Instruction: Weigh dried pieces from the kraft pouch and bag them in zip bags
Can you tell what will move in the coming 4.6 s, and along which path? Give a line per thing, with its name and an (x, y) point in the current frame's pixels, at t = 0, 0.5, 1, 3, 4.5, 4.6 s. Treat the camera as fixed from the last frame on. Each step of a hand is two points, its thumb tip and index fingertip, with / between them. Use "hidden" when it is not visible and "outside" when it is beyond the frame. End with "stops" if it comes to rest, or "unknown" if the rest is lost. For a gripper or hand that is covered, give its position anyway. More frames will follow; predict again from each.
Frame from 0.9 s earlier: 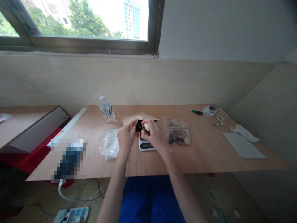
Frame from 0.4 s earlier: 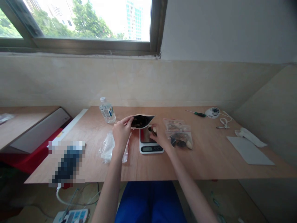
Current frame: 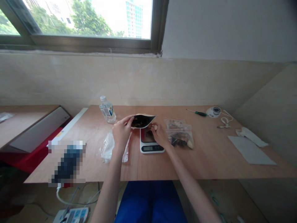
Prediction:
kraft paper pouch with red label: (142, 121) (141, 121) (142, 122) (138, 123) (137, 113) (136, 112)
left hand: (133, 117)/(134, 116) (133, 118)/(134, 116) (133, 118)/(135, 116) (136, 124)/(138, 121) (126, 101)/(128, 104) (124, 102)/(125, 103)
right hand: (153, 128)/(153, 125) (154, 135)/(155, 130) (151, 137)/(156, 125) (141, 130)/(137, 127) (146, 139)/(142, 135) (146, 139)/(142, 135)

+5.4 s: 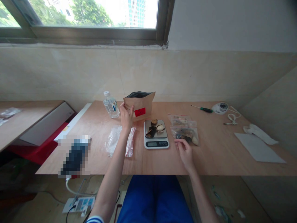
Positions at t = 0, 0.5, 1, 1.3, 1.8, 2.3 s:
left hand: (133, 107)/(126, 103) (127, 117)/(124, 113) (125, 126)/(122, 118) (135, 103)/(135, 93) (138, 108)/(138, 102) (138, 110)/(139, 107)
right hand: (178, 142)/(175, 141) (180, 144)/(177, 144) (179, 144)/(176, 144) (179, 144)/(175, 143) (152, 133)/(147, 132) (160, 131)/(153, 127)

